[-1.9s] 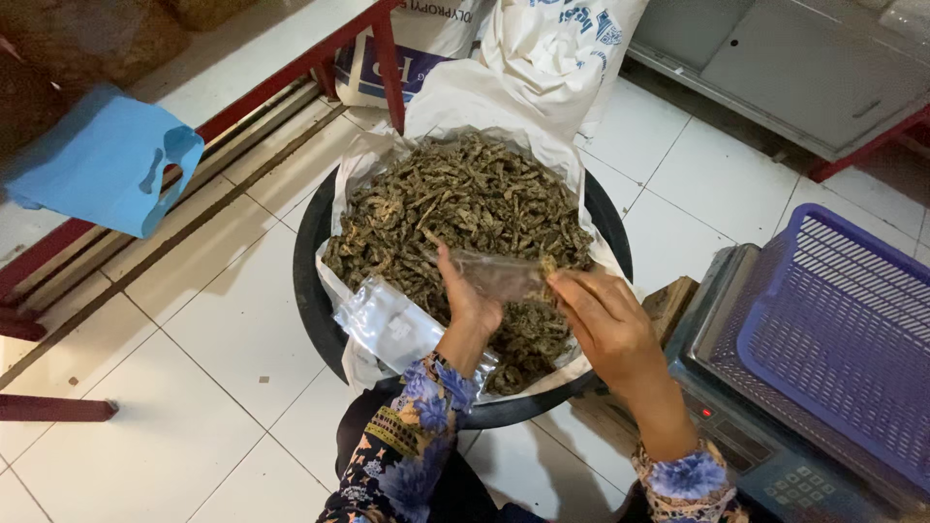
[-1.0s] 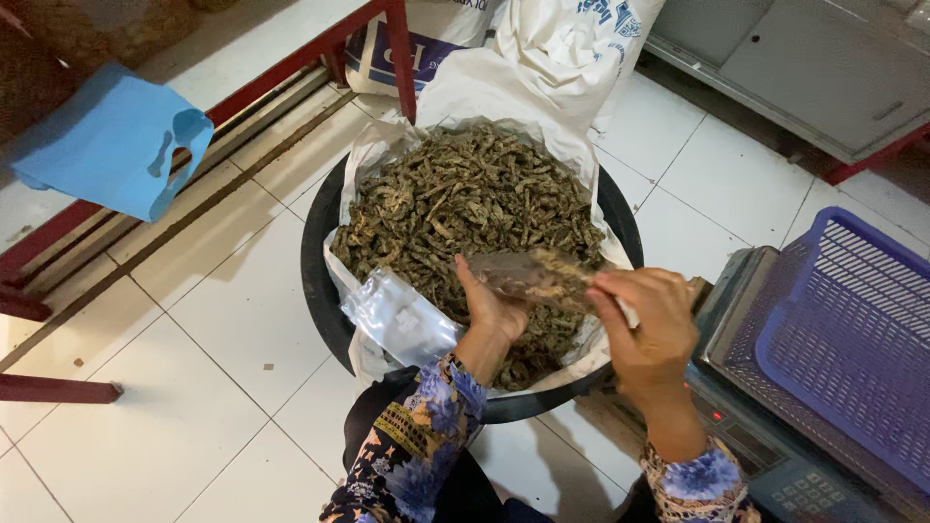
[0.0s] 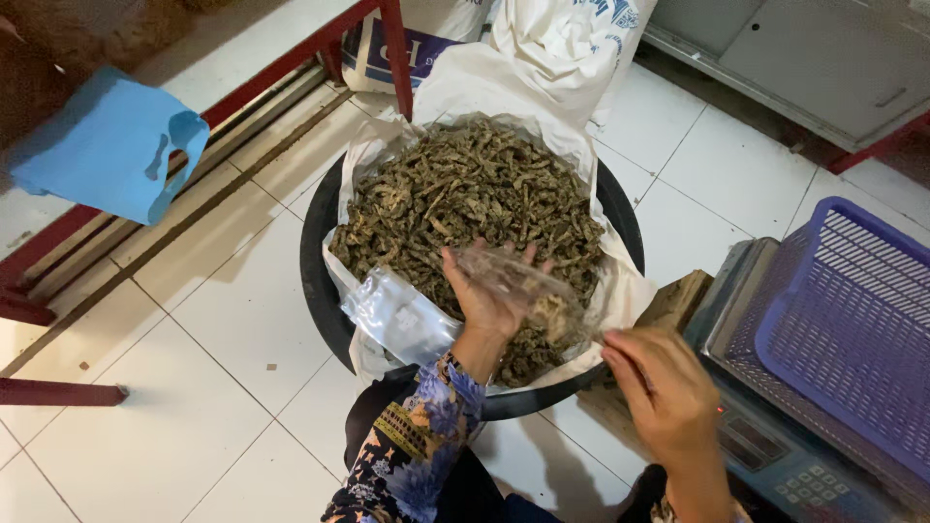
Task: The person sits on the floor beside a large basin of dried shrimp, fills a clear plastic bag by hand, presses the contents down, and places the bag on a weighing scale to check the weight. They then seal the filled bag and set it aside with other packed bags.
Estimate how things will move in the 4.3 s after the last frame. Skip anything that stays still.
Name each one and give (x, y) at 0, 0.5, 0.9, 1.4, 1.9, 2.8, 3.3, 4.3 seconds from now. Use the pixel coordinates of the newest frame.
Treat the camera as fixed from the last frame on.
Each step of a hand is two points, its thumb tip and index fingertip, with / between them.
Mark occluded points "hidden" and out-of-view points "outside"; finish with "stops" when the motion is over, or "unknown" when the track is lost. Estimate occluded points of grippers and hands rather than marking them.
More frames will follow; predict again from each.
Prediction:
clear plastic bag: (526, 295) (517, 291) (470, 268) (412, 267) (414, 271) (471, 283) (426, 277) (470, 271)
left hand: (443, 254)/(486, 239) (454, 255)/(495, 245) (390, 239)/(422, 241) (326, 251)/(369, 226) (330, 249)/(378, 229) (397, 250)/(450, 243) (340, 260)/(382, 233) (389, 244)/(433, 224)
right hand: (603, 352)/(611, 333) (539, 334)/(531, 309) (593, 302)/(562, 275) (482, 276)/(487, 246) (499, 248)/(504, 242) (508, 328)/(494, 305) (527, 249)/(538, 233) (609, 288)/(611, 279)

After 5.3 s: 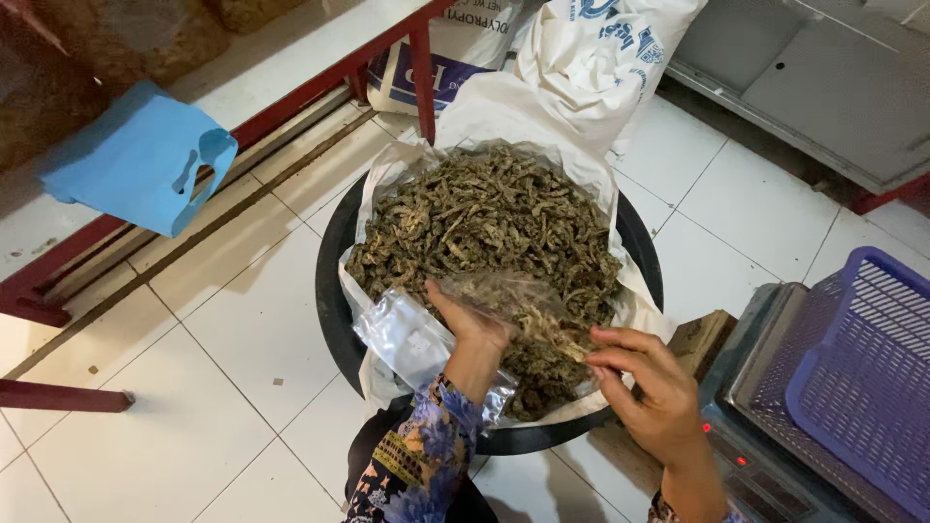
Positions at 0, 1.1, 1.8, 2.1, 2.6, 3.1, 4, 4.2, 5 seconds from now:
clear plastic bag: (509, 309) (592, 324) (566, 332) (553, 315) (513, 301) (507, 282) (501, 264) (516, 268) (497, 256)
small bunch of dried shrimp: hidden hidden hidden hidden hidden hidden (566, 321) (593, 316) (566, 316)
left hand: (425, 280)/(471, 270) (527, 335)/(539, 264) (538, 311)/(547, 305) (506, 295)/(515, 291) (439, 282)/(479, 274) (434, 280)/(477, 271) (438, 273)/(451, 269) (448, 272)/(468, 263) (432, 268)/(453, 260)
right hand: (599, 366)/(593, 354) (694, 370)/(662, 343) (620, 358)/(613, 338) (616, 337)/(599, 310) (577, 259)/(581, 256) (542, 304)/(541, 281) (578, 323)/(578, 310) (614, 325)/(615, 312) (586, 321)/(586, 309)

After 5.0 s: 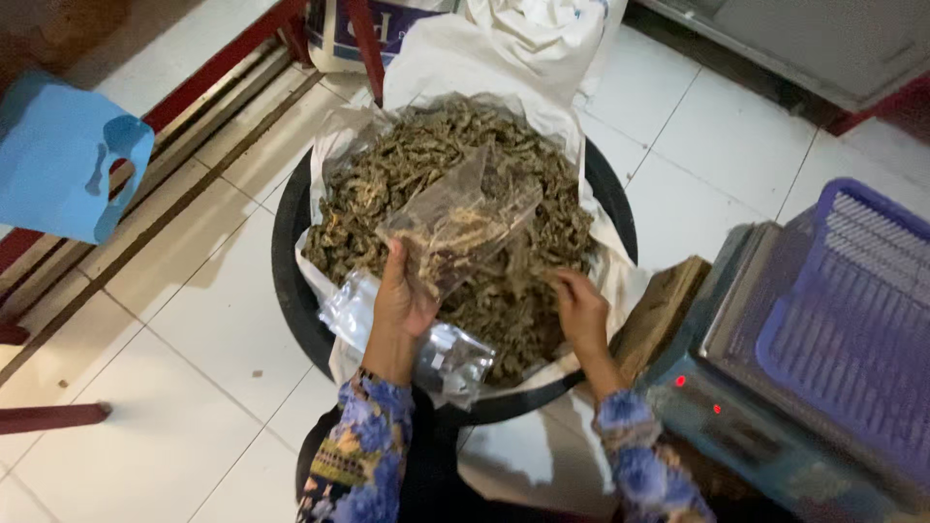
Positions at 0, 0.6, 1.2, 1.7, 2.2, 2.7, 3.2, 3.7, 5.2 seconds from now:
clear plastic bag: (462, 221) (469, 224) (470, 223) (472, 220) (502, 245) (522, 274) (487, 247) (471, 220) (411, 194)
small bunch of dried shrimp: (542, 275) hidden hidden hidden (582, 261) (570, 271) hidden hidden hidden
left hand: (393, 242)/(417, 230) (400, 241)/(427, 230) (402, 242)/(428, 231) (409, 239)/(426, 226) (434, 251)/(446, 241) (477, 262)/(478, 244) (409, 247)/(429, 232) (394, 235)/(415, 238) (338, 239)/(374, 211)
right hand: (562, 277)/(561, 265) (531, 310)/(546, 297) (519, 307)/(523, 297) (530, 313)/(520, 296) (600, 268)/(606, 255) (584, 273)/(607, 262) (616, 188)/(607, 192) (488, 266)/(491, 249) (464, 274)/(464, 249)

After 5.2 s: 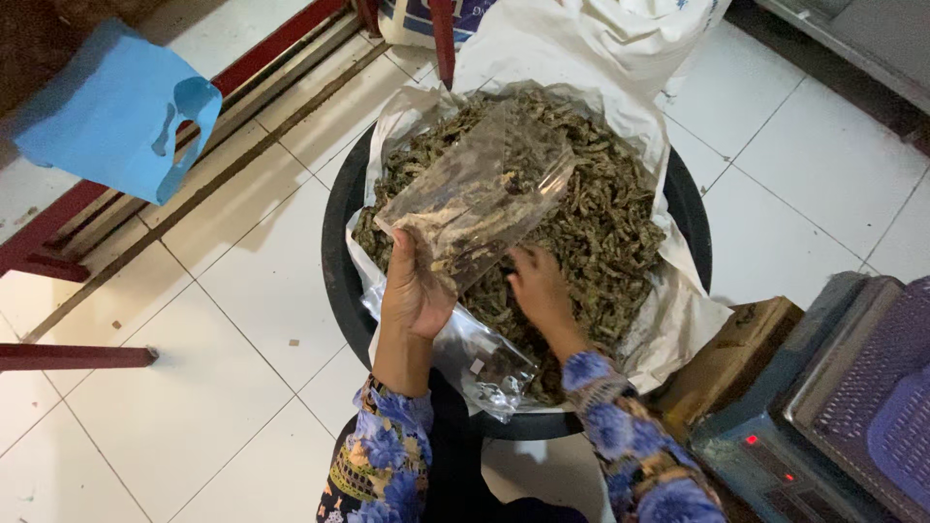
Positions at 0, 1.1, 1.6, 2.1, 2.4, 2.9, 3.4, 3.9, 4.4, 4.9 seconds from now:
clear plastic bag: (475, 195) (467, 191) (559, 253) (583, 300) (582, 297) (588, 304) (597, 311) (568, 284) (494, 213) (489, 204)
small bunch of dried shrimp: hidden (524, 246) (724, 287) (716, 337) (701, 326) (637, 310) hidden hidden hidden hidden
left hand: (395, 234)/(433, 206) (392, 227)/(418, 216) (495, 238)/(500, 241) (529, 275)/(535, 261) (524, 270)/(531, 257) (539, 271)/(533, 258) (534, 278)/(552, 274) (508, 272)/(521, 254) (414, 242)/(440, 221) (408, 238)/(446, 213)
right hand: (510, 277)/(514, 250) (514, 249)/(534, 232) (716, 329)/(739, 291) (750, 371)/(759, 340) (731, 358)/(742, 329) (660, 340)/(667, 301) (669, 319)/(649, 300) (668, 285)/(643, 270) (516, 276)/(523, 263) (523, 268)/(521, 249)

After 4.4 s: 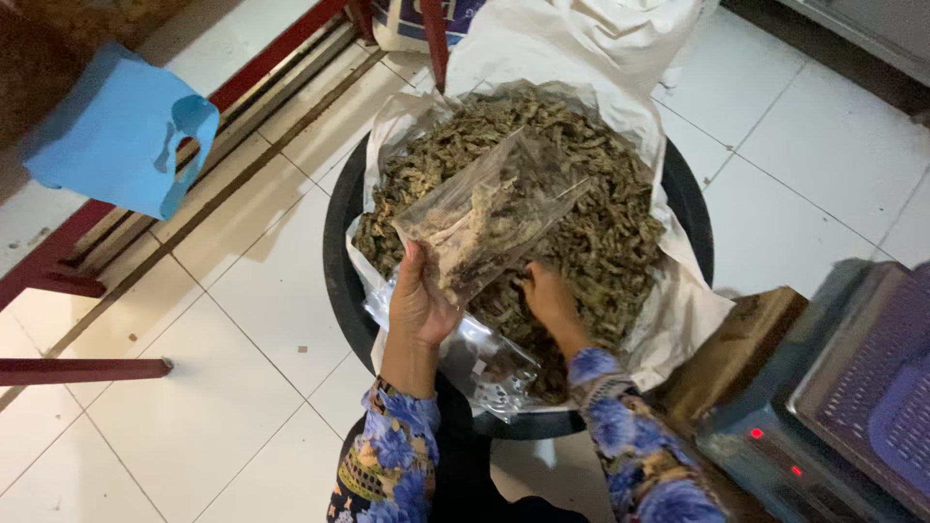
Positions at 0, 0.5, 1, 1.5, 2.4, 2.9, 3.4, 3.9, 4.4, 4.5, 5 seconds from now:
clear plastic bag: (488, 214) (483, 206) (482, 198) (480, 196) (508, 197) (574, 272) (572, 297) (614, 389) outside outside outside
long dried shrimp piece: hidden hidden hidden hidden (543, 297) (695, 257) (585, 278) hidden hidden hidden hidden
left hand: (409, 245)/(436, 224) (403, 242)/(441, 215) (406, 240)/(436, 215) (408, 235)/(438, 210) (443, 232)/(466, 220) (530, 276)/(529, 245) (527, 280)/(535, 253) (578, 318)/(627, 339) (632, 345)/(655, 365) (618, 321)/(639, 341) (563, 285)/(587, 299)
right hand: (518, 275)/(525, 262) (524, 267)/(522, 248) (531, 279)/(536, 268) (546, 274)/(558, 261) (550, 289)/(553, 281) (726, 281)/(754, 272) (632, 315)/(621, 284) outside/(691, 489) outside outside outside

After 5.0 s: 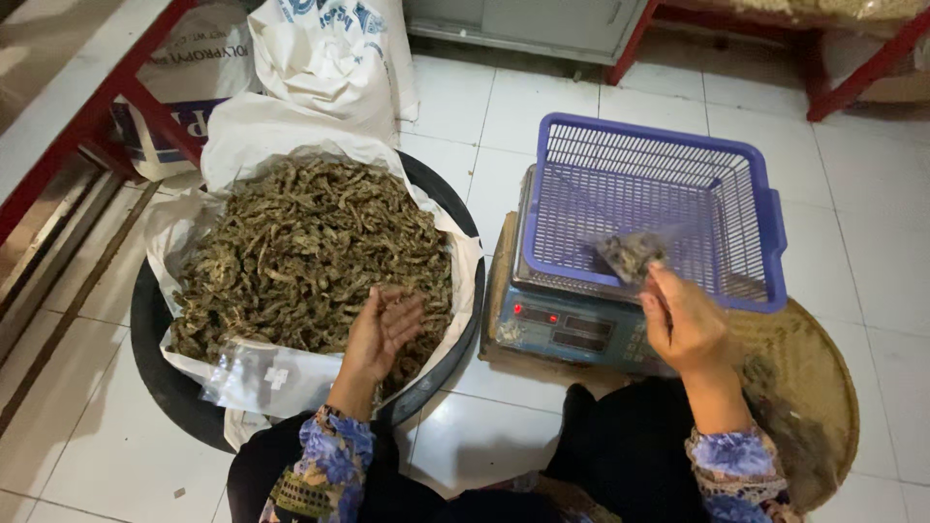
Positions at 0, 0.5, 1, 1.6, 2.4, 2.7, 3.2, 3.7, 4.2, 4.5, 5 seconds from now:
clear plastic bag: (636, 257) (636, 262) (636, 262) (636, 262) (636, 262) (636, 262) (636, 262) (636, 262) (636, 262) (636, 262) (686, 261)
small dried shrimp piece: hidden hidden hidden hidden (402, 324) (493, 354) (685, 245) hidden hidden hidden hidden
left hand: (372, 290)/(402, 292) (348, 290)/(377, 290) (306, 295)/(327, 293) (231, 313)/(244, 307) (235, 315)/(251, 308) (228, 318)/(241, 313) (233, 313)/(249, 306) (226, 313)/(240, 308) stops
right hand: (647, 285)/(654, 261) (704, 418)/(740, 400) (704, 399)/(740, 392) (413, 328)/(412, 313) (403, 325)/(406, 322) (521, 374)/(518, 357) (700, 257)/(707, 253) (742, 330)/(738, 323) (765, 325)/(785, 302) (727, 284)/(749, 259) (773, 248)/(774, 256)

